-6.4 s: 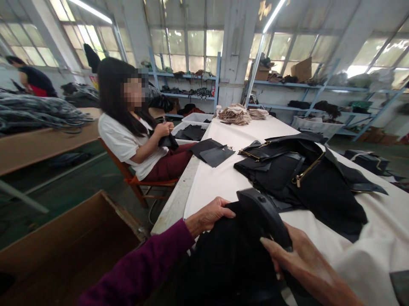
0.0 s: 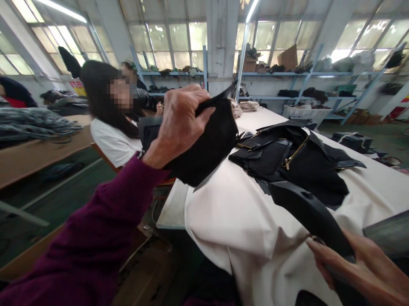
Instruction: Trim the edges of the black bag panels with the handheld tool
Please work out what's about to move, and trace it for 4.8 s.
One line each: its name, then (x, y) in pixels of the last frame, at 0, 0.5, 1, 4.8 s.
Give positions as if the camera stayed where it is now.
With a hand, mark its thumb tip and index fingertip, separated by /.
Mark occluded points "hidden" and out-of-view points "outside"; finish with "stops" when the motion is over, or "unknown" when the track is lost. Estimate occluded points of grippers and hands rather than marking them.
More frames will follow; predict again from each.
black handheld trimming tool: (313, 217) (296, 215) (282, 214) hidden
black bag panel with leather trim: (201, 144) (213, 193) (213, 195) hidden
left hand: (215, 114)/(211, 117) (235, 227)/(234, 225) (226, 211)/(231, 203) unknown

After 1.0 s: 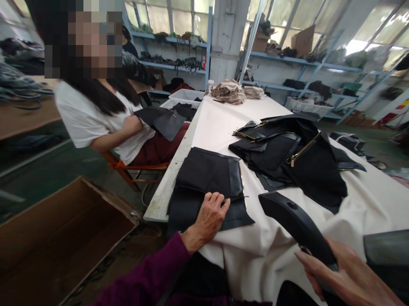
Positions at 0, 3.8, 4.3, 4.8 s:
black handheld trimming tool: (295, 223) hidden hidden (306, 256)
black bag panel with leather trim: (210, 187) hidden (206, 132) (206, 132)
black bag panel with gold zipper: (278, 128) hidden (286, 137) (254, 175)

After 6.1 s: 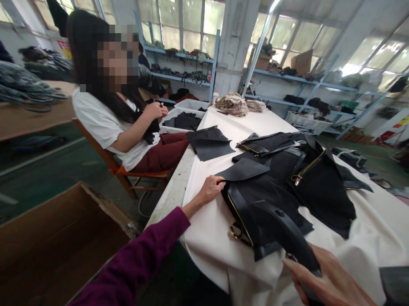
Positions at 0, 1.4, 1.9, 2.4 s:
black bag panel with gold zipper: (259, 200) (264, 219) (263, 217) (268, 233)
left hand: (224, 185)/(225, 190) (222, 202)/(224, 206) (235, 194)/(235, 189) (249, 210)/(252, 196)

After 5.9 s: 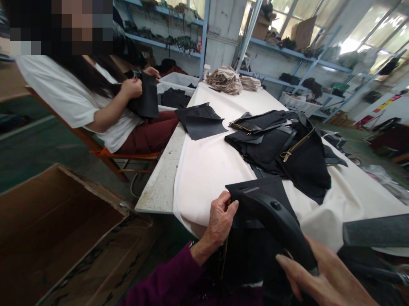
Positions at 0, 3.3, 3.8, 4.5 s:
black handheld trimming tool: (280, 221) hidden (224, 184) (238, 181)
black bag panel with gold zipper: (256, 234) (229, 164) (226, 163) (230, 166)
left hand: (240, 202)/(241, 198) (198, 164)/(196, 167) (203, 166)/(194, 167) (205, 166)/(198, 167)

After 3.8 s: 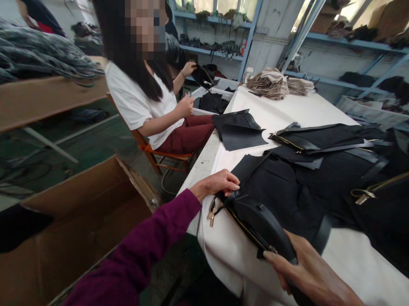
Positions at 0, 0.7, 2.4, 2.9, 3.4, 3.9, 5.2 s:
black handheld trimming tool: (268, 228) (295, 234) (399, 282) outside hidden hidden (392, 304)
black bag panel with gold zipper: (272, 196) (277, 199) (296, 256) (291, 229) (327, 146) (272, 208) (269, 213)
left hand: (240, 190)/(229, 189) (242, 192)/(233, 190) (317, 209)/(317, 201) (284, 179)/(293, 180) (403, 171)/outside (276, 267)/(281, 265) (272, 281)/(280, 275)
right hand: (264, 248)/(273, 255) (290, 257)/(303, 277) outside outside unknown

